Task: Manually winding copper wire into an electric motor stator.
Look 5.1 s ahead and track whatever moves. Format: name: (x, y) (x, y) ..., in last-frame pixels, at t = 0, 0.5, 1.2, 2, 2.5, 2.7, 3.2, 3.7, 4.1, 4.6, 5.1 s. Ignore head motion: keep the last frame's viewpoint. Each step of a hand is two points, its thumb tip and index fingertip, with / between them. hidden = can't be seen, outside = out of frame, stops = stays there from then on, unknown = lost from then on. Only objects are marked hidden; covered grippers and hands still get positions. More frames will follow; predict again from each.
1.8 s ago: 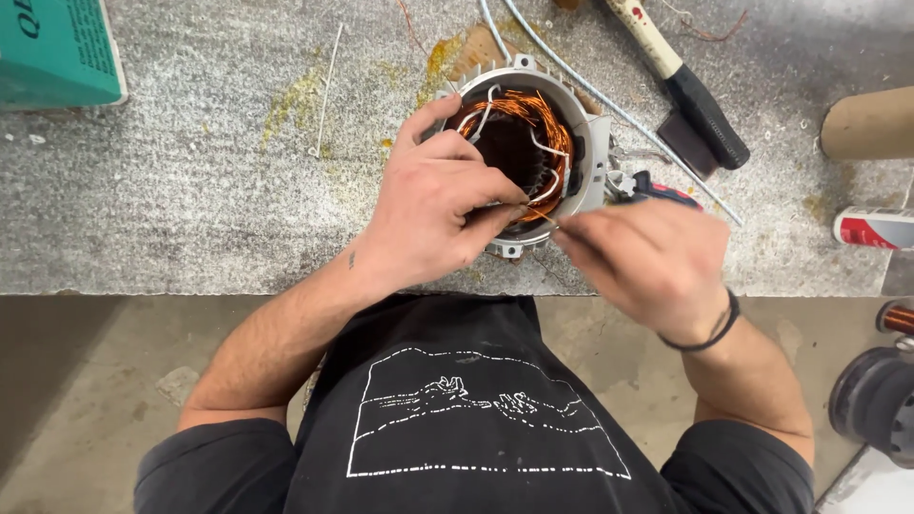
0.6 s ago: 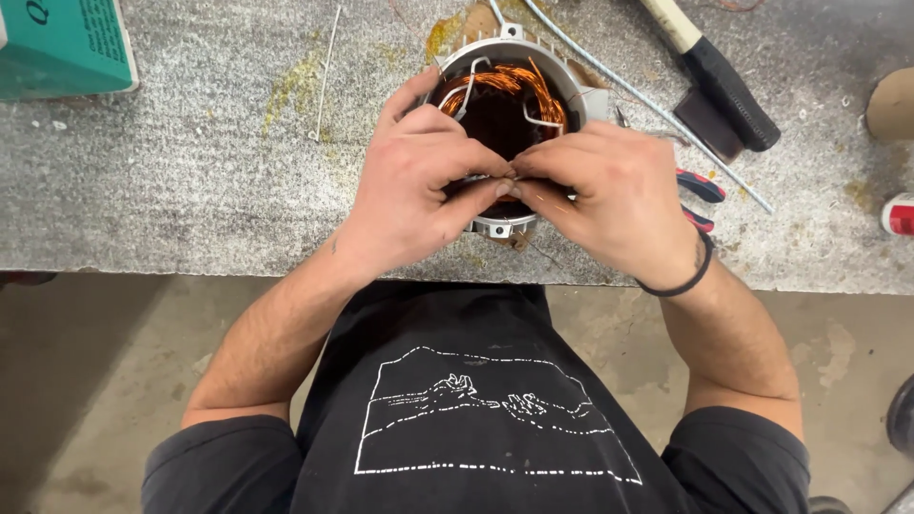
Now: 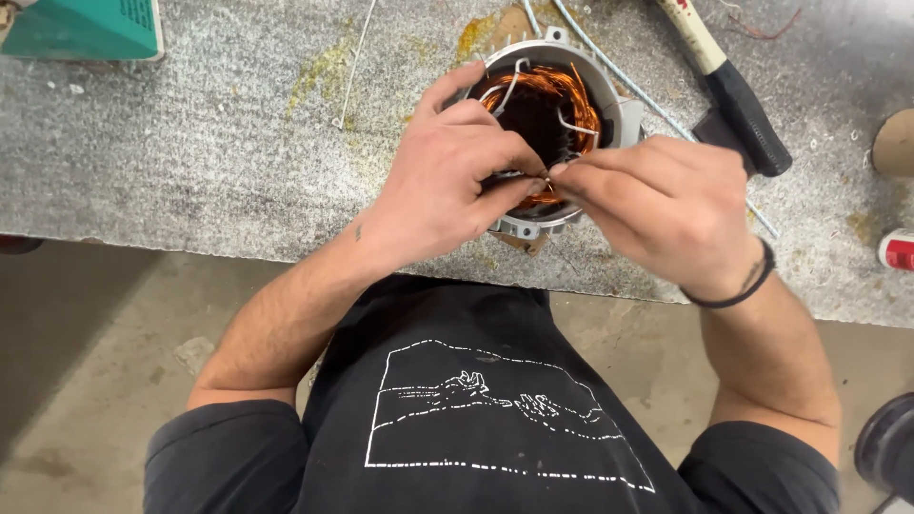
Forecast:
thin copper lead wires with white sleeves: (548, 178) (540, 178) (540, 185) (521, 184) (527, 178) (532, 178) (543, 177) (520, 186) (517, 182) (512, 184) (510, 172)
left hand: (533, 186)/(532, 176) (532, 189)/(524, 179) (536, 192)/(529, 182) (514, 196)/(515, 180) (519, 172)/(520, 174) (515, 176)/(520, 171) (517, 184)/(518, 168) (517, 193)/(516, 178) (516, 193)/(510, 177) (499, 197)/(502, 179) (498, 195)/(491, 184)
right hand: (561, 190)/(558, 178) (553, 171)/(556, 150) (566, 179)/(547, 172) (540, 202)/(525, 189) unknown

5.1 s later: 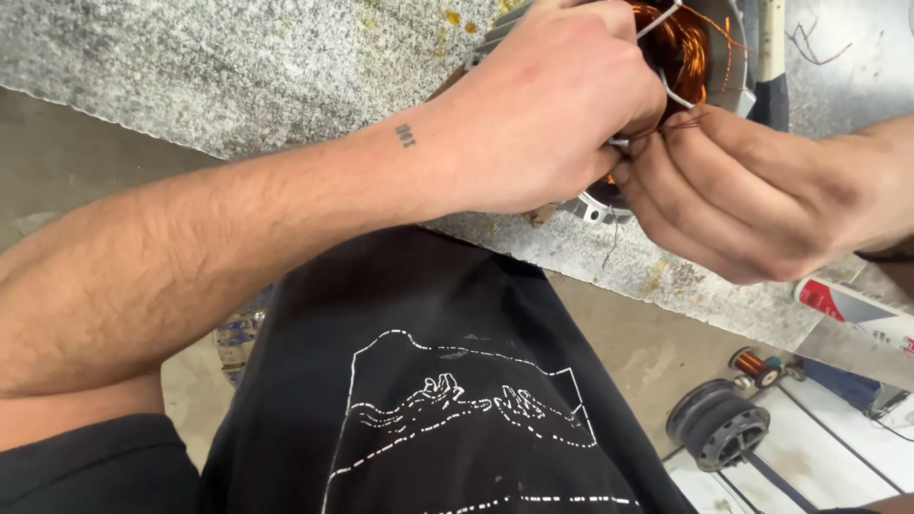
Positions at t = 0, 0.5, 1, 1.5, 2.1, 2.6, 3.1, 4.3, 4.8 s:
thin copper lead wires with white sleeves: (646, 136) (638, 150) (668, 118) (647, 154) (631, 153) (644, 131) (649, 147) hidden hidden
left hand: (615, 161)/(612, 144) (621, 157)/(614, 142) (652, 139)/(658, 117) (637, 159)/(638, 145) (618, 169)/(627, 143) (639, 146)/(633, 134) (643, 158)/(628, 142) unknown
right hand: (657, 182)/(644, 138) (646, 172)/(641, 157) (684, 125)/(652, 129) (699, 178)/(667, 161) (656, 175)/(639, 160) (659, 149)/(645, 130) (689, 174)/(658, 143) unknown

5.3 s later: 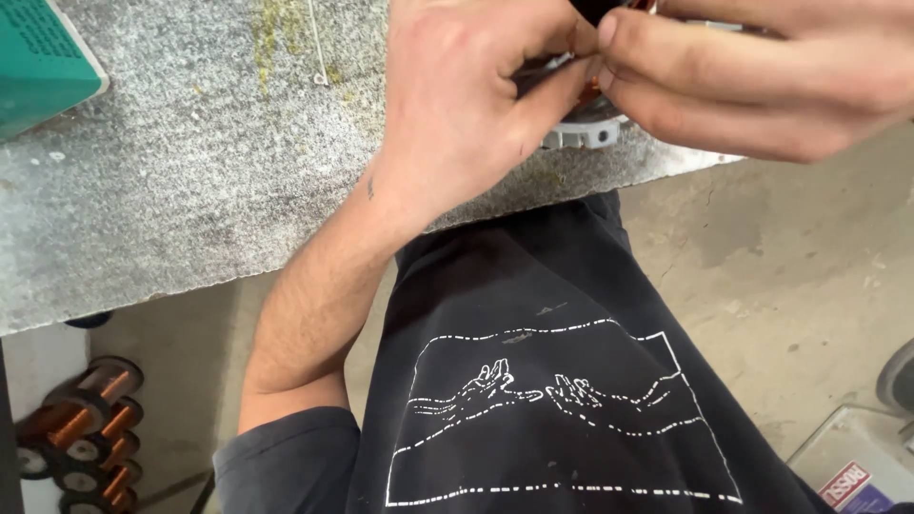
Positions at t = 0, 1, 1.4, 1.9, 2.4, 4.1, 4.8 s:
thin copper lead wires with white sleeves: (597, 57) (546, 55) (545, 57) (553, 39) (541, 21) (557, 20) (551, 30)
left hand: (591, 63)/(584, 46) (540, 74)/(532, 61) (529, 85)/(538, 57) (536, 65)/(535, 43) (527, 50)/(523, 24) (532, 39)/(531, 21) (543, 49)/(540, 33)
right hand: (665, 43)/(622, 40) (580, 48)/(573, 23) (603, 91)/(574, 42) (643, 24)/(581, 23) outside (652, 10)/outside outside

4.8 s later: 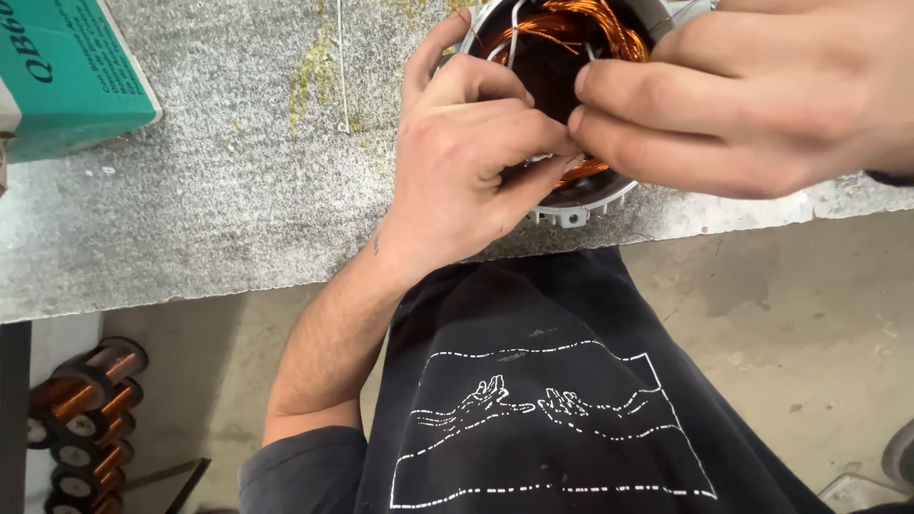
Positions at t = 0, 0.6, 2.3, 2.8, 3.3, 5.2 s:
thin copper lead wires with white sleeves: (577, 151) (584, 153) (564, 87) (639, 127) (623, 160) (630, 151)
left hand: (570, 160)/(567, 149) (569, 162)/(564, 149) (543, 123)/(543, 104) (618, 154)/(599, 145) (608, 161)/(603, 159) (606, 156)/(609, 153)
right hand: (629, 111)/(587, 107) (641, 151)/(586, 149) (602, 125)/(577, 85) (679, 145)/(661, 133) (704, 184)/(658, 172) (695, 144)/(665, 120)

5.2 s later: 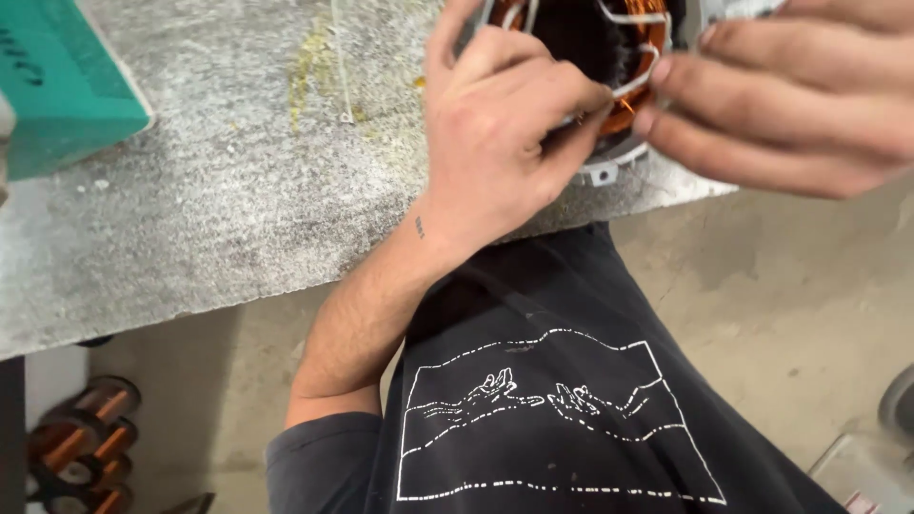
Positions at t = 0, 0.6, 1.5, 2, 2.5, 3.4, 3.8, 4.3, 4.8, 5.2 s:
thin copper lead wires with white sleeves: (617, 97) (610, 94) (622, 109) (627, 107) (619, 83) (643, 108) (645, 112) (643, 96) (631, 93) (640, 86)
left hand: (591, 106)/(594, 100) (594, 108)/(581, 109) (605, 118)/(601, 111) (604, 121)/(607, 115) (596, 98)/(602, 96) (614, 120)/(617, 122) (607, 123)/(618, 123) (616, 115)/(619, 110) (611, 115)/(612, 107) (620, 118)/(622, 104)
right hand: (686, 81)/(652, 58) (659, 90)/(611, 82) unknown

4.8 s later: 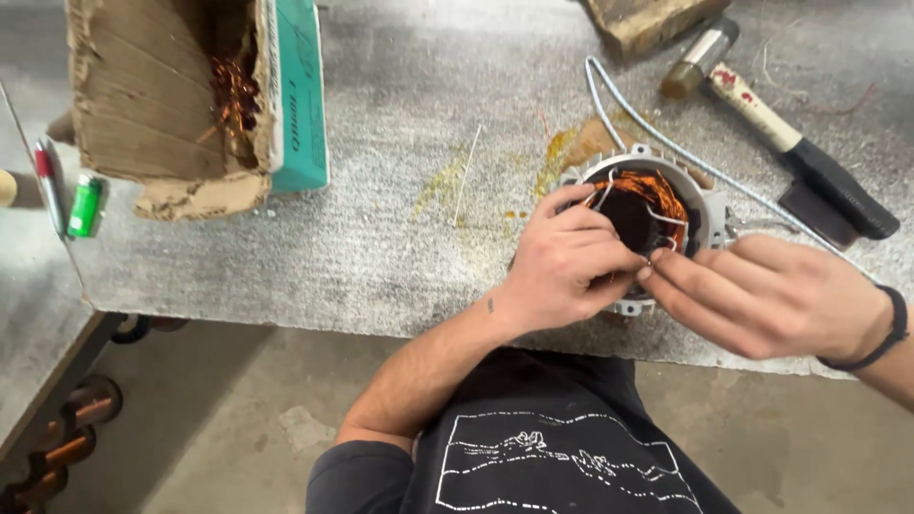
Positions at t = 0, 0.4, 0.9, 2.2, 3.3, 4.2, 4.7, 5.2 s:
thin copper lead wires with white sleeves: (647, 263) (654, 260) (648, 282) (650, 274) (655, 308) (656, 306) (653, 317) (667, 319)
left hand: (633, 274)/(634, 268) (639, 276)/(641, 268) (640, 289)/(643, 291) (645, 274)/(637, 282) (637, 293)/(646, 295) (637, 294)/(646, 297) (655, 293)/(657, 296) (650, 307)/(658, 307)
right hand: (692, 282)/(655, 264) (669, 289)/(660, 266) (675, 296)/(682, 281) (669, 303)/(659, 284) (702, 324)/(683, 322) (681, 324)/(668, 318) (665, 359)/(669, 346) (687, 340)/(679, 332)

